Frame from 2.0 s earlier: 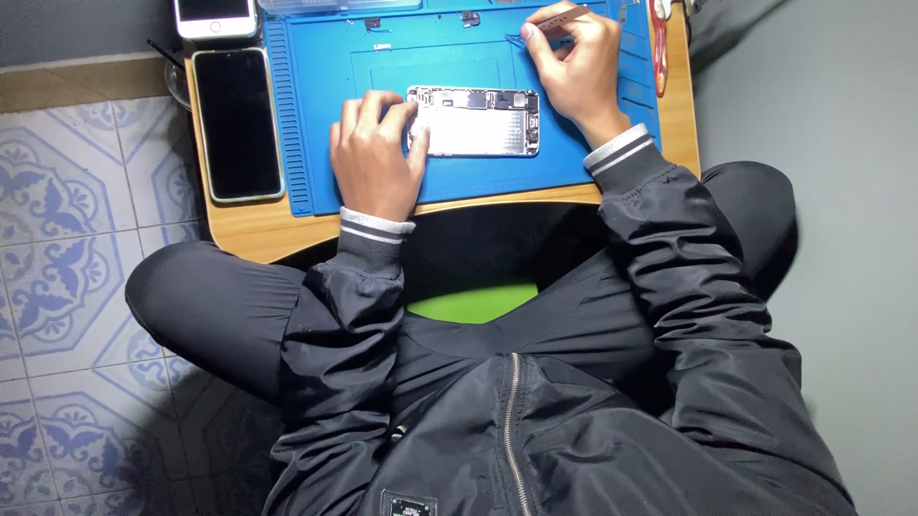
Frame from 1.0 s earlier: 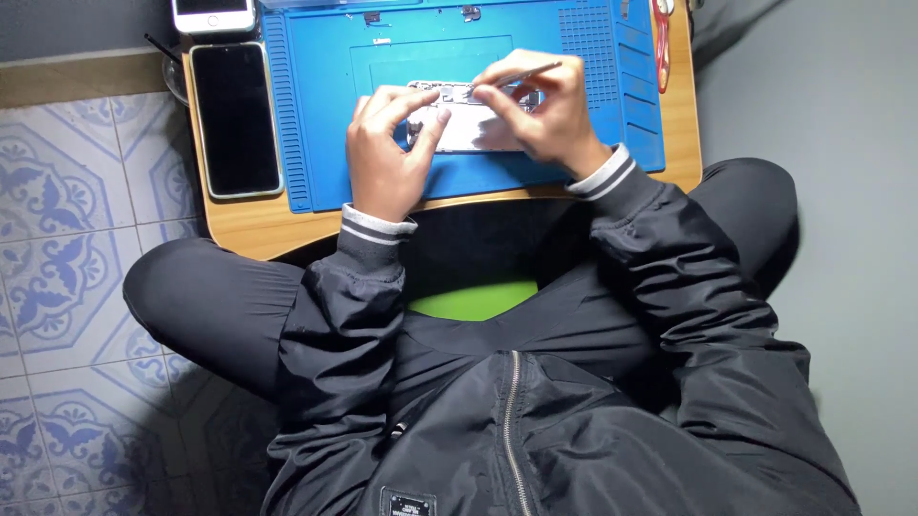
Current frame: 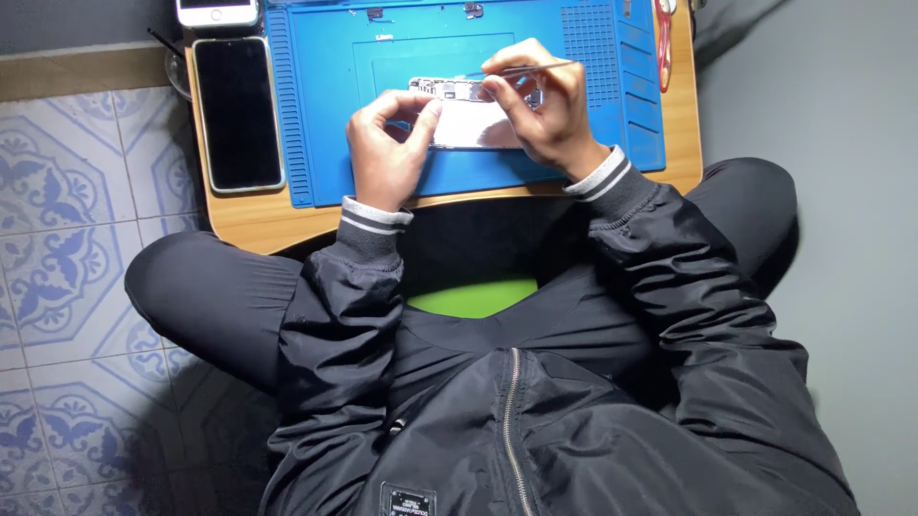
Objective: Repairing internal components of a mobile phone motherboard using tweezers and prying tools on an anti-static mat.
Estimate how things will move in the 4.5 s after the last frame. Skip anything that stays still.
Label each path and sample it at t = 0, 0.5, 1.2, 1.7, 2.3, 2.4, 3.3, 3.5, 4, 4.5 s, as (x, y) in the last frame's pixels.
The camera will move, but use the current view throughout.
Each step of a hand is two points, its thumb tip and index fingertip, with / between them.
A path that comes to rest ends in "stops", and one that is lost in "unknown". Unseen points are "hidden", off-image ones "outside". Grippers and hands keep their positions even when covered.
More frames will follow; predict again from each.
metal curved tweezers: (516, 70) (515, 69) (512, 64) (513, 64) (515, 61) (518, 63) (528, 53) (525, 54) (517, 65) (517, 66)
right hand: (486, 76)/(485, 68) (486, 70)/(482, 58) (487, 64)/(478, 50) (487, 66)/(479, 52) (490, 65)/(482, 50) (492, 62)/(485, 46) (502, 56)/(495, 51) (498, 60)/(493, 54) (487, 71)/(487, 63) (487, 72)/(486, 64)

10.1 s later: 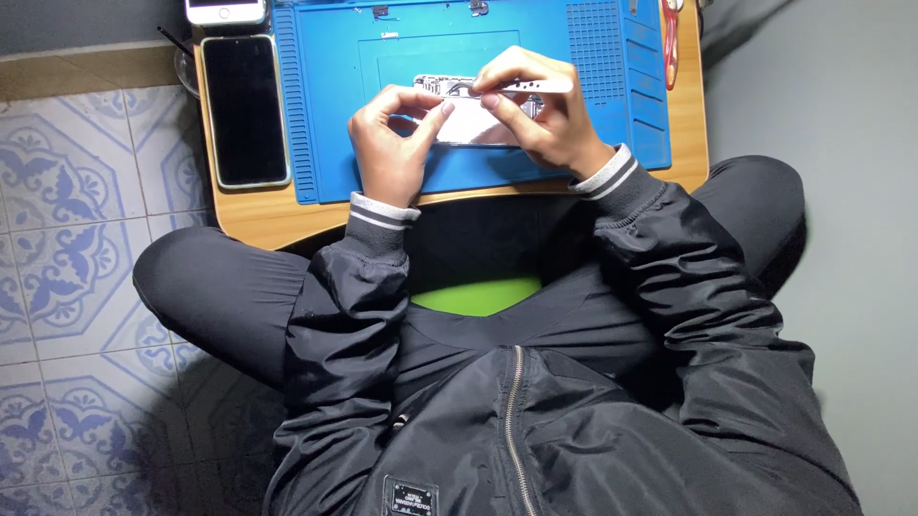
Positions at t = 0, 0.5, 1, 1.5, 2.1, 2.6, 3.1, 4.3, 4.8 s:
metal curved tweezers: (516, 86) (514, 94) (510, 96) (507, 96) (496, 84) (471, 67) (469, 70) (469, 70) (465, 79)
left hand: (451, 102)/(441, 105) (450, 102)/(441, 107) (451, 103)/(443, 104) (451, 101)/(443, 102) (428, 104)/(416, 92) (436, 114)/(420, 93) (435, 114)/(419, 89) (435, 115)/(419, 88) (436, 109)/(408, 90)
right hand: (480, 94)/(477, 91) (482, 101)/(476, 99) (478, 104)/(472, 100) (471, 105)/(468, 102) (466, 91)/(461, 90) (444, 69)/(442, 72) (443, 73)/(441, 75) (444, 72)/(442, 74) (440, 81)/(442, 81)

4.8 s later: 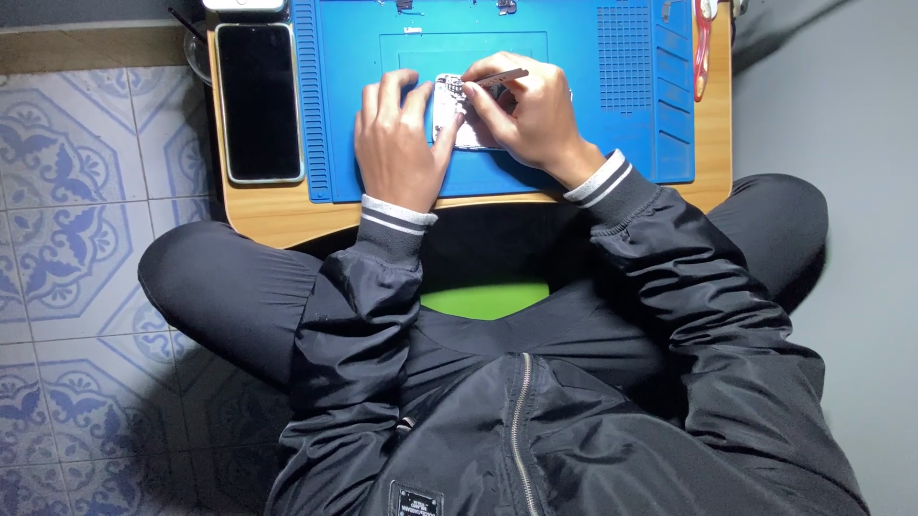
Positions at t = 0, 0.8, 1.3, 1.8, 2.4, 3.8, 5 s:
metal curved tweezers: (492, 80) (506, 85) (513, 93) (496, 103) (506, 110) (504, 124) (494, 104)
left hand: (458, 110)/(430, 88) (487, 160)/(444, 82) (489, 162)/(443, 88) (488, 160)/(443, 89) (489, 152)/(446, 89) (480, 152)/(446, 91) (483, 165)/(447, 95)
right hand: (466, 82)/(467, 82) (478, 92)/(482, 92) (483, 95)/(486, 93) (472, 107)/(472, 98) (481, 102)/(472, 102) (480, 113)/(470, 106) (468, 102)/(473, 97)

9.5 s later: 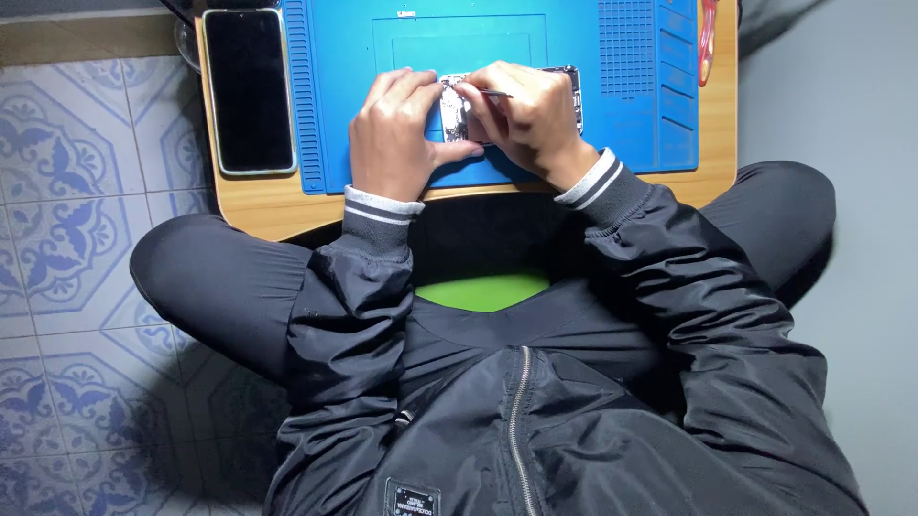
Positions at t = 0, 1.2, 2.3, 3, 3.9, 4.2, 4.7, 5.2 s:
metal curved tweezers: (483, 92) (487, 90) (544, 28) (503, 77) (499, 71) stops
right hand: (461, 87)/(470, 89) (458, 83)/(469, 86) (522, 16)/(530, 25) (472, 76)/(477, 80) (468, 70)/(473, 74) stops

